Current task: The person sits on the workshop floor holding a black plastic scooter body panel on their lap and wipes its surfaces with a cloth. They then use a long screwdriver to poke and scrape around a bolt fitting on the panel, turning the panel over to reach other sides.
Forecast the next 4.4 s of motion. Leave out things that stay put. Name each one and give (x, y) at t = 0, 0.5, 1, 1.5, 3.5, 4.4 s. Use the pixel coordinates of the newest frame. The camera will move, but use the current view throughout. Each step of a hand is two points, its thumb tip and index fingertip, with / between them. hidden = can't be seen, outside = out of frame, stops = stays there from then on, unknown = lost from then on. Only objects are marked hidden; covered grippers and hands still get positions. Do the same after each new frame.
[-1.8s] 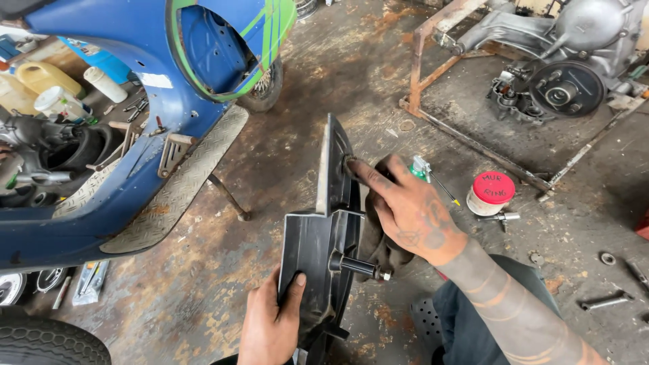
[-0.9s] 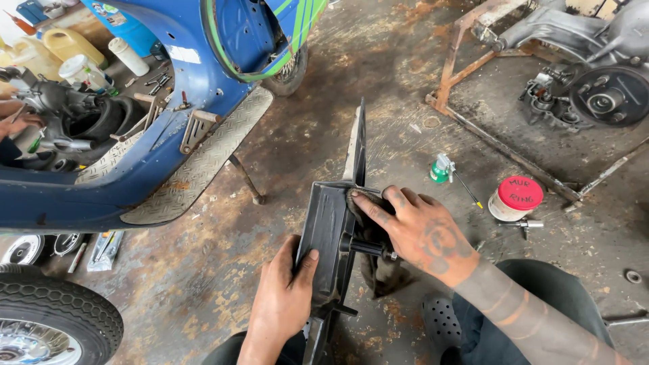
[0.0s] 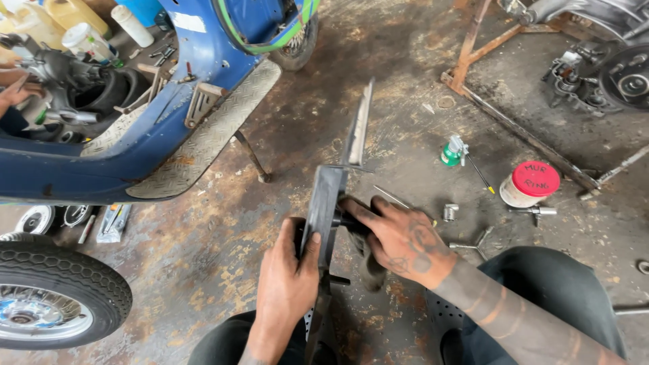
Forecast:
black plastic scooter panel: (329, 211) (338, 211) (311, 193) (289, 175) (259, 165) (237, 200)
dirty olive-brown cloth: (370, 260) (361, 225) (419, 245) (444, 239) (386, 265) (367, 304)
left hand: (319, 238)/(309, 237) (325, 243)/(319, 240) (295, 232)/(298, 213) (274, 234)/(283, 213) (268, 240)/(259, 232) (230, 246)/(238, 232)
right hand: (379, 229)/(346, 199) (375, 241)/(346, 210) (419, 207)/(394, 204) (443, 221)/(451, 177) (396, 242)/(393, 235) (448, 215)/(439, 201)

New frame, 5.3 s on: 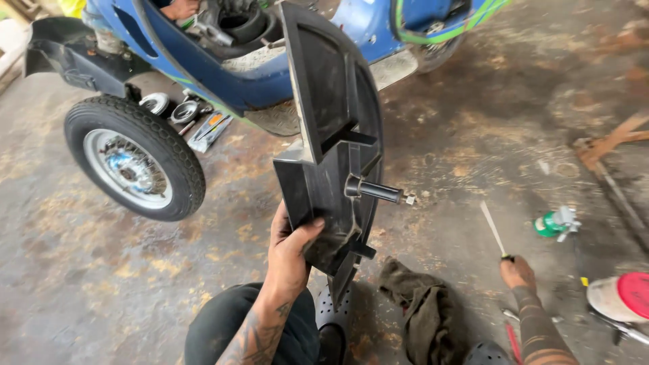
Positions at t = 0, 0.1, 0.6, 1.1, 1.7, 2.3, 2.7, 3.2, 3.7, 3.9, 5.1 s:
black plastic scooter panel: (333, 157) (352, 156) (453, 135) (414, 248) (369, 227) (397, 217) (402, 237) (412, 239) (388, 230) (389, 220) (430, 213)
long screwdriver with black and yellow handle: (500, 245) (524, 222) outside (569, 226) (603, 219) (500, 335) (533, 352) (571, 353) outside outside (640, 344)
left hand: (316, 229)/(314, 196) (328, 220)/(327, 188) (416, 208)/(414, 169) (434, 310)/(422, 278) (406, 271)/(404, 255) (415, 268)/(420, 267) (428, 294)/(420, 277) (433, 293)/(430, 276) (429, 293)/(429, 276) (428, 289)/(423, 272) (440, 275)/(438, 278)
right hand: (507, 258)/(508, 266) (522, 243)/(522, 245) outside/(641, 175) (487, 266)/(486, 255) (568, 293)/(587, 296) outside outside outside outside outside outside

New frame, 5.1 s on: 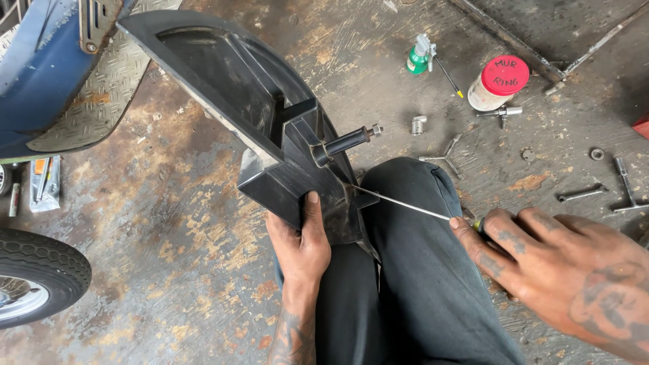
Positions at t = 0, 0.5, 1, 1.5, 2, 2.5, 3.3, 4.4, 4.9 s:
black plastic scooter panel: (269, 137) (275, 141) (260, 140) (262, 144) (267, 147) (274, 141) (283, 143) (283, 144) (294, 138)
long screwdriver with black and yellow handle: (441, 217) (430, 218) (421, 223) (442, 217) (445, 225) (436, 236) (434, 234) (449, 233) (442, 218)
left hand: (312, 197)/(312, 201) (313, 198)/(313, 203) (308, 198)/(308, 195) (314, 204)/(317, 201) (322, 211)/(330, 219) (325, 209)/(329, 214) (323, 204)/(328, 217) (327, 206)/(325, 197) (325, 203)/(326, 198)
right hand: (511, 253)/(455, 216) (494, 259)/(443, 220) (465, 257)/(432, 231) (488, 247)/(465, 219) (493, 257)/(460, 232) (480, 273)/(451, 245) (482, 277)/(449, 239) (501, 279)/(464, 233) (485, 251)/(454, 217)

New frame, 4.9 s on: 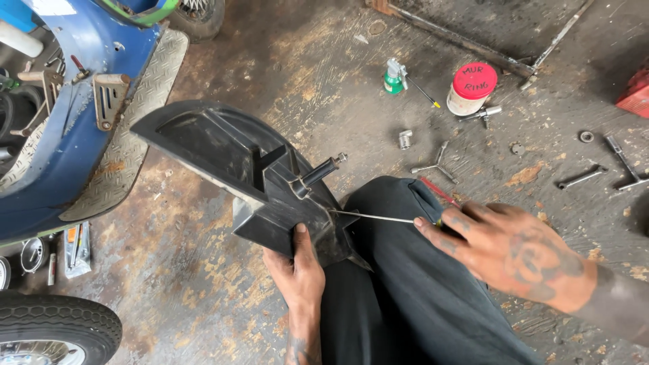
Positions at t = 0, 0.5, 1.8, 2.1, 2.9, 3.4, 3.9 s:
long screwdriver with black and yellow handle: (411, 221) (421, 204) (447, 211) (441, 221) (443, 221) stops
left hand: (301, 231)/(300, 226) (300, 235)/(300, 231) (304, 233)/(307, 236) stops
right hand: (461, 244)/(419, 219) (440, 209)/(384, 198) (449, 232)/(390, 206) (431, 233)/(384, 208) (434, 234)/(387, 207) stops

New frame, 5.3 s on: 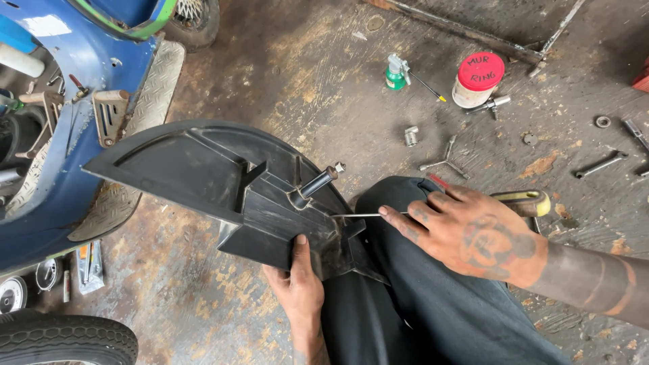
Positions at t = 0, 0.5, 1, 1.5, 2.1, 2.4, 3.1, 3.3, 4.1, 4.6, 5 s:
long screwdriver with black and yellow handle: (436, 210) (435, 216) (413, 226) (400, 232) (391, 233) (397, 227) (399, 227) (394, 231) (391, 230) (397, 223) (393, 227)
right hand: (424, 234)/(383, 208) (426, 237)/(385, 212) (413, 243)/(370, 216) (402, 244)/(365, 220) (394, 251)/(358, 214) (395, 241)/(362, 208) (393, 240)/(363, 210) (389, 243)/(360, 212) (391, 239)/(361, 208) (399, 230)/(371, 204) (392, 237)/(362, 206)

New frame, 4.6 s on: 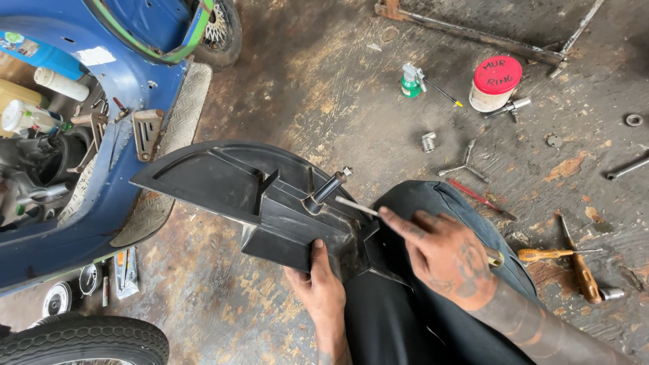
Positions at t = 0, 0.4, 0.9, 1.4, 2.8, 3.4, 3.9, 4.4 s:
long screwdriver with black and yellow handle: (411, 226) (407, 230) (408, 232) (407, 230) (410, 228) (407, 236) (411, 239) (408, 250)
right hand: (413, 233)/(383, 208) (407, 241)/(375, 210) (405, 242)/(374, 212) (403, 240)/(374, 211) (393, 230)/(371, 210) (392, 236)/(367, 214) (397, 242)/(372, 218) (392, 254)/(362, 224)

